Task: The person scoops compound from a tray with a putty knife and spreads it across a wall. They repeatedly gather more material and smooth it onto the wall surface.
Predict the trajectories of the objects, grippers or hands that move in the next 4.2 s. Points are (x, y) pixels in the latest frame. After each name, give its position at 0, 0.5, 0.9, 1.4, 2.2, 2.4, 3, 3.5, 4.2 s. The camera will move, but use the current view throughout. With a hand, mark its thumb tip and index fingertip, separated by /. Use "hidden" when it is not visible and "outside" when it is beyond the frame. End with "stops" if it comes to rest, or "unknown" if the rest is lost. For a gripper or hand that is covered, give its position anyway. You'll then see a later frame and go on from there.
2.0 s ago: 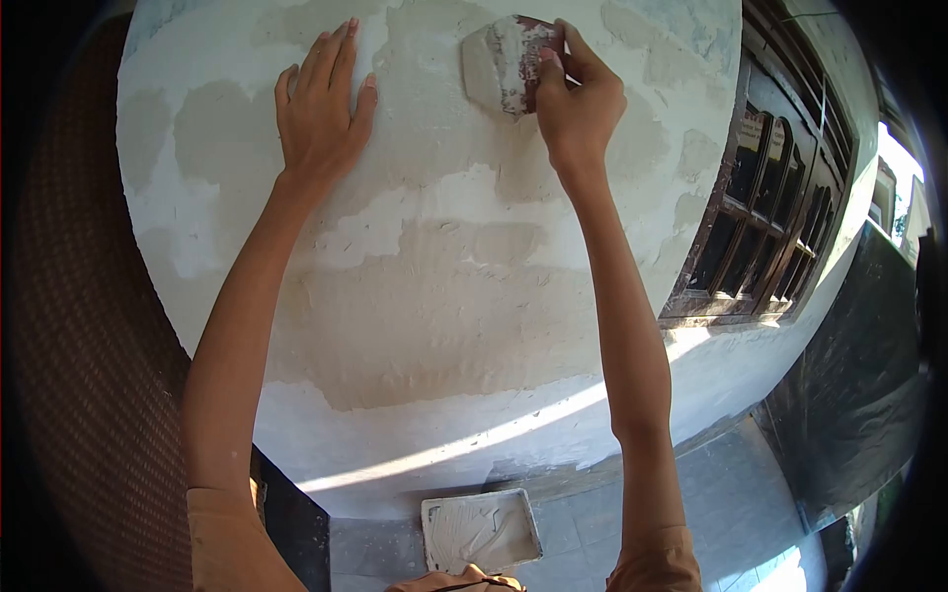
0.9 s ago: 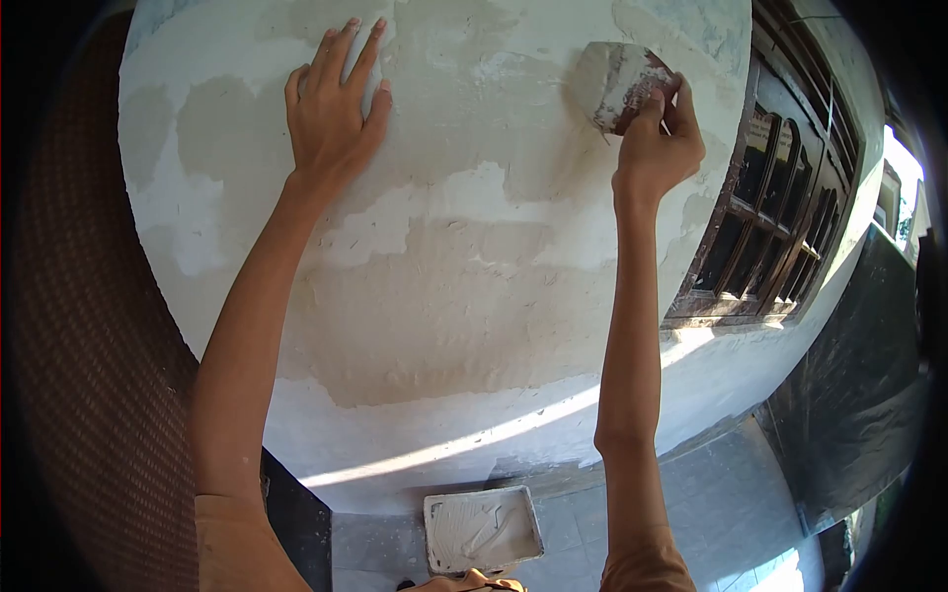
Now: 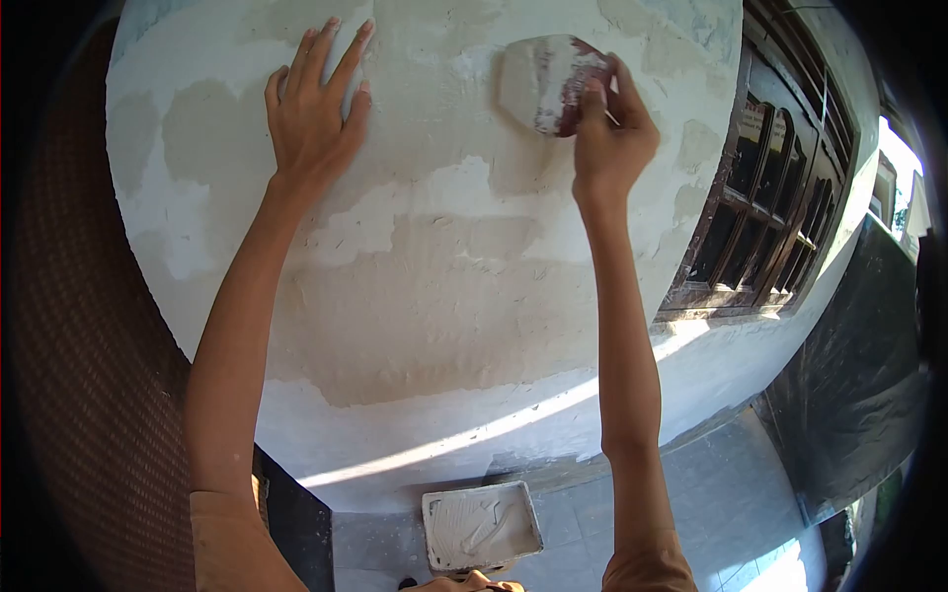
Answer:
red putty knife: (555, 86) (530, 77) (557, 58) (469, 77) (644, 126) (517, 111) (556, 84) (593, 98) (614, 160)
right hand: (593, 85)/(610, 60) (570, 79)/(589, 57) (595, 61)/(609, 40) (509, 69)/(525, 43) (660, 135)/(680, 122) (561, 113)/(578, 90) (595, 89)/(611, 67) (627, 102)/(643, 84) (647, 169)/(666, 151)

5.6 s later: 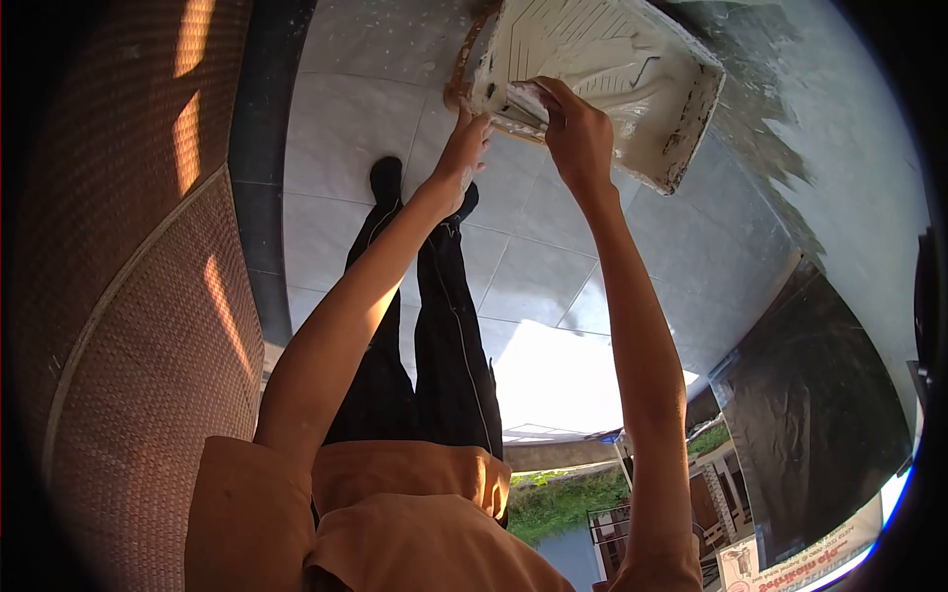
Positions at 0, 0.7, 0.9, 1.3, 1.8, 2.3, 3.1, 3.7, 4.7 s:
red putty knife: (529, 102) (523, 106) (528, 96) (567, 75) hidden hidden hidden hidden hidden
left hand: (492, 110)/(463, 98) (495, 112)/(463, 106) (499, 112)/(464, 107) (470, 91)/(425, 74) unknown
right hand: (550, 105)/(537, 79) (543, 104)/(529, 82) (544, 89)/(531, 66) (575, 58)/(569, 42) unknown

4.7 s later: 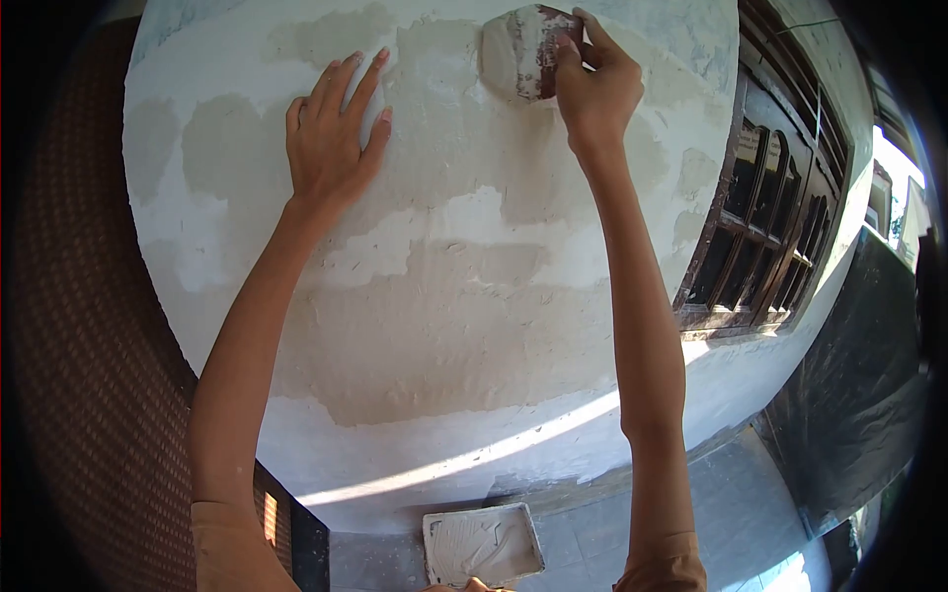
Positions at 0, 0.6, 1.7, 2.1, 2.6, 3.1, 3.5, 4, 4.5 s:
red putty knife: (532, 53) (627, 95) (593, 80) (616, 103) (596, 102) (513, 61) (496, 63) (557, 104) (610, 119)
right hand: (567, 43)/(581, 17) (655, 96)/(665, 78) (624, 75)/(635, 53) (646, 103)/(659, 85) (628, 104)/(643, 79) (556, 54)/(567, 30) (538, 51)/(549, 26) (590, 103)/(605, 80) (634, 123)/(651, 103)

